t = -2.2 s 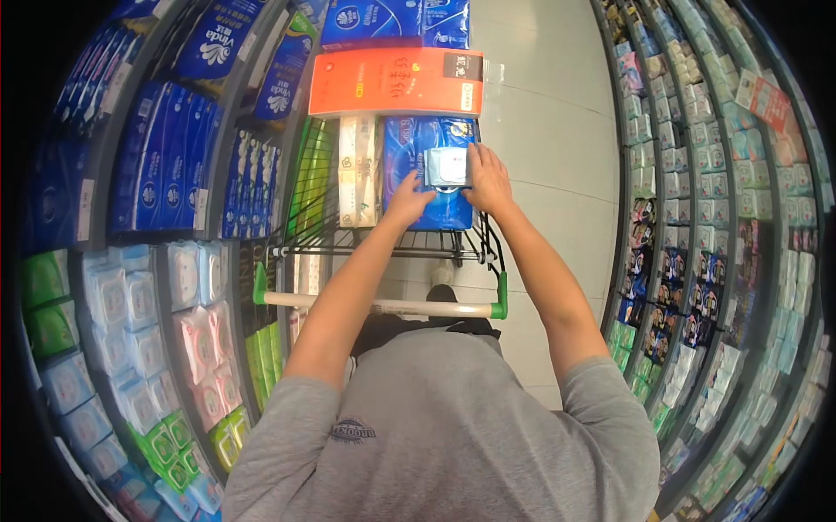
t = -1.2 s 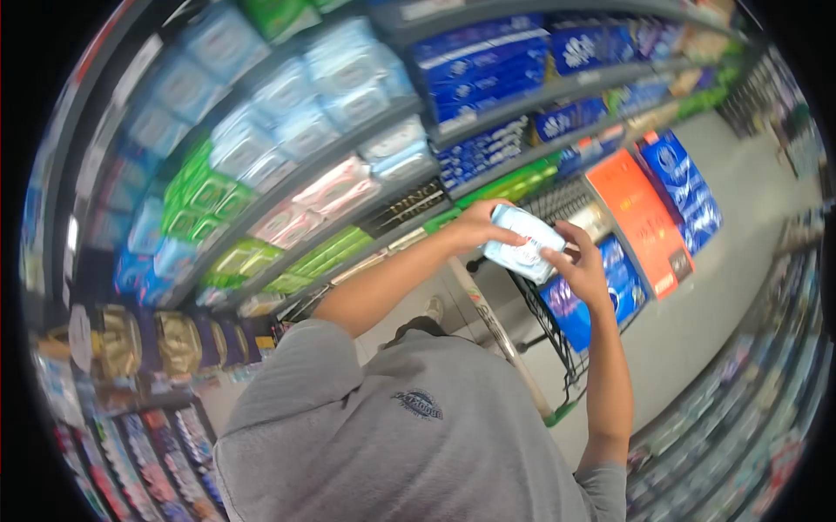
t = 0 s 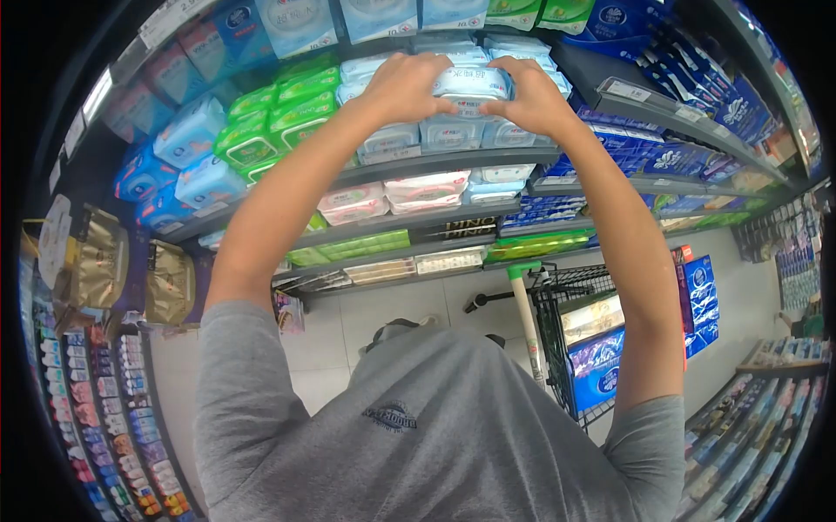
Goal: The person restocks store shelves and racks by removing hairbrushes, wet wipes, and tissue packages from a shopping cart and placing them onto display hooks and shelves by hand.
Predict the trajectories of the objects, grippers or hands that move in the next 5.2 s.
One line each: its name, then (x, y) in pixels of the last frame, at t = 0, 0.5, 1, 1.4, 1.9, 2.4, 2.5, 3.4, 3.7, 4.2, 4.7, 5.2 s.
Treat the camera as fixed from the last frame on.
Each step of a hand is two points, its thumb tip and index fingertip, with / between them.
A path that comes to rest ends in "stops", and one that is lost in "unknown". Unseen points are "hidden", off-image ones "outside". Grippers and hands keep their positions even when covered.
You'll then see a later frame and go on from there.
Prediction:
shopping cart with green-tipped handle: (601, 326) (601, 326) (601, 326) (601, 326) (602, 338) (614, 345) (615, 346) (610, 384) (604, 383) (571, 389) (542, 410) (529, 400)
left hand: (453, 112)/(445, 69) (437, 107)/(429, 68) (436, 105)/(427, 68) (442, 88)/(424, 63) (539, 212)/(540, 209) (567, 349)/(556, 350) (568, 348)/(558, 350) (553, 438)/(549, 433) (530, 442)/(528, 438) (488, 452)/(489, 447) (445, 489)/(431, 489) (432, 498)/(421, 502)
right hand: (486, 108)/(491, 65) (485, 102)/(483, 67) (487, 99)/(486, 64) (496, 111)/(497, 83) (601, 428)/(599, 429) (569, 422)/(564, 432) (567, 423)/(564, 431) (573, 480)/(570, 482) (561, 496)/(560, 498) (660, 418)/(645, 412) (641, 404)/(624, 396) (636, 363)/(619, 362)

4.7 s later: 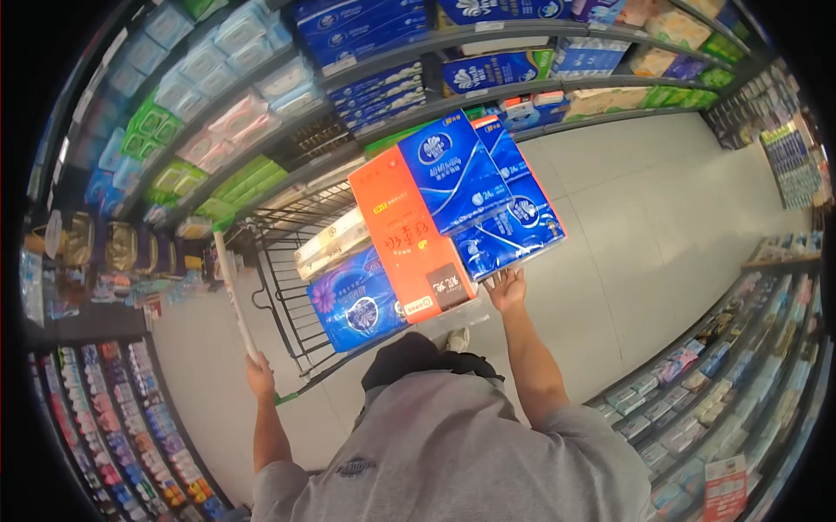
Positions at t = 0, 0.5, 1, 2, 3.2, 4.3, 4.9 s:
shopping cart with green-tipped handle: (346, 268) (331, 259) (287, 234) (260, 96) stops
blue Vinda tissue pack: (452, 170) (452, 170) (452, 170) (308, 50) outside outside outside
left hand: (263, 353)/(259, 356) (269, 372)/(261, 376) (225, 327)/(218, 338) (291, 57)/(258, 46) outside outside outside
right hand: (523, 266)/(504, 261) (496, 213)/(479, 219) (461, 175)/(449, 185) (349, 21)/outside outside outside outside

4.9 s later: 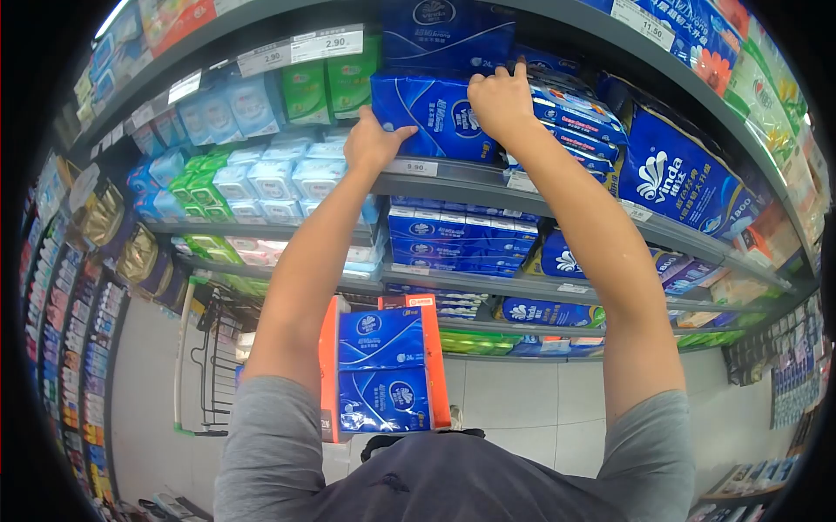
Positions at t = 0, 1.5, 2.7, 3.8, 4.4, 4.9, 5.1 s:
blue Vinda tissue pack: (380, 338) (392, 317) (457, 59) (448, 48) stops
left hand: (414, 130)/(373, 115) (352, 337)/(348, 332) (389, 75)/(391, 60) (392, 78)/(381, 69) (392, 89)/(378, 64) (386, 71)/(375, 63) (390, 69)/(375, 61)
right hand: (488, 102)/(488, 88) (430, 331)/(437, 334) (520, 81)/(548, 71) (496, 90)/(523, 63) (490, 85)/(519, 72) (500, 72)/(515, 63) (498, 75)/(517, 65)

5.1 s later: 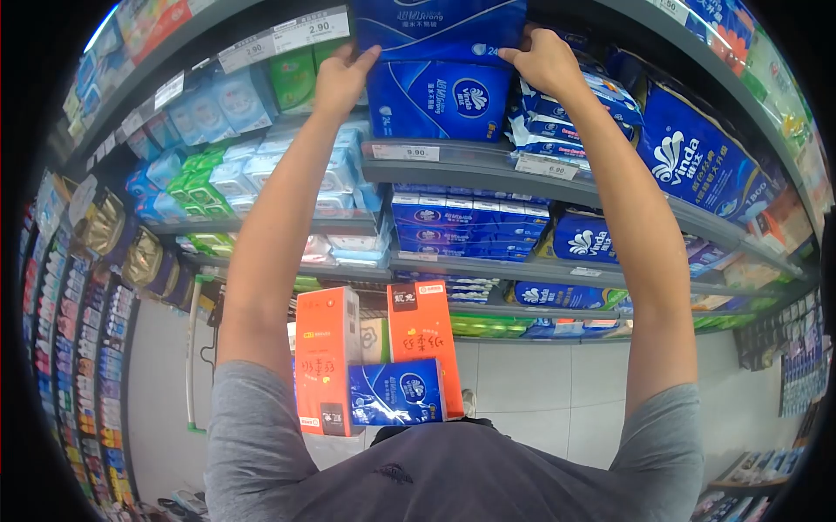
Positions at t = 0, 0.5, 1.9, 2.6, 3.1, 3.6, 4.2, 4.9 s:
blue Vinda tissue pack: (439, 25) (439, 25) hidden (421, 50) stops
blue Vinda tissue pack: (396, 393) (396, 393) (396, 378) (405, 179) (417, 99) (422, 110) hidden hidden
left hand: (381, 50)/(365, 43) (392, 61)/(365, 49) (349, 372)/(344, 360) (348, 227)/(322, 164) (367, 135)/(341, 86) (369, 129)/(354, 94) (381, 113)/(369, 59) (351, 150)/(322, 121)
right hand: (500, 50)/(521, 39) (492, 49)/(522, 41) (429, 376)/(441, 371) (460, 227)/(496, 155) (481, 121)/(516, 52) (490, 134)/(522, 44) (483, 107)/(485, 59) (479, 126)/(480, 87)

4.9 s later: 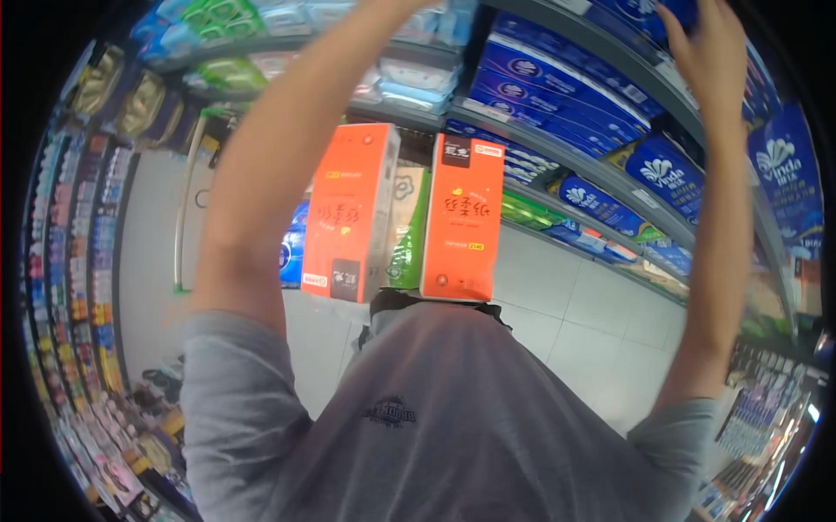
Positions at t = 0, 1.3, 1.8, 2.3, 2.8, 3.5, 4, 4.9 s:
shopping cart with green-tipped handle: (307, 209) (312, 222) (309, 239) (305, 212) (305, 198) (282, 190) (283, 189) (293, 189)
left hand: outside (191, 276)/(186, 271) (189, 289)/(187, 286) (181, 243)/(183, 262) (172, 213)/(174, 236) (176, 182)/(177, 198) (180, 179)/(183, 191) (181, 203)/(184, 215)
right hand: (659, 10)/outside (488, 279)/(479, 275) (487, 295)/(477, 286) (437, 317)/(421, 298) (405, 333)/(393, 309) (375, 332)/(377, 311) (344, 322)/(359, 313) (344, 321)/(364, 309)

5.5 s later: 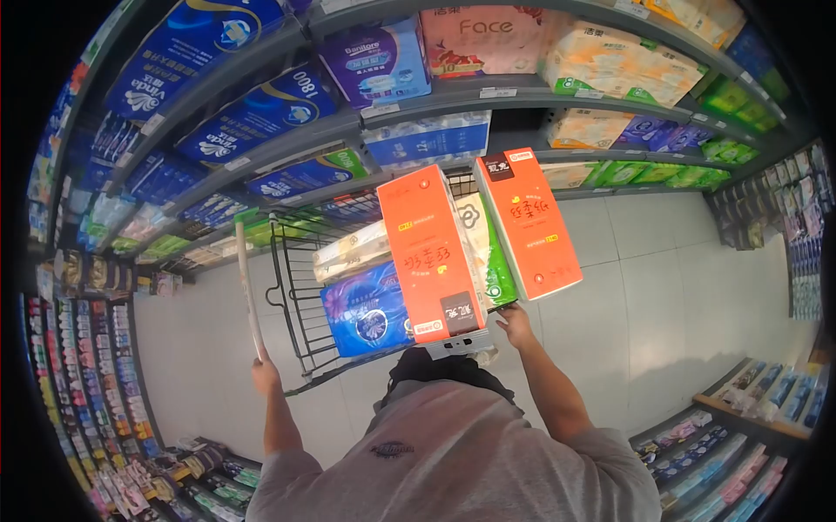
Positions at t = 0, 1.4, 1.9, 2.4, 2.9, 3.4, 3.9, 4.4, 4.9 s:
long orange tissue package: (430, 254) (438, 251) (463, 211) (435, 108) outside outside outside outside outside
left hand: (262, 347)/(267, 364) (269, 334)/(256, 337) (413, 212)/(429, 194) (434, 166)/(409, 120) outside outside outside outside outside
right hand: (501, 310)/(500, 300) (475, 284)/(485, 279) (570, 233)/(556, 217) (608, 184)/(604, 153) (727, 75)/(723, 32) outside outside outside outside

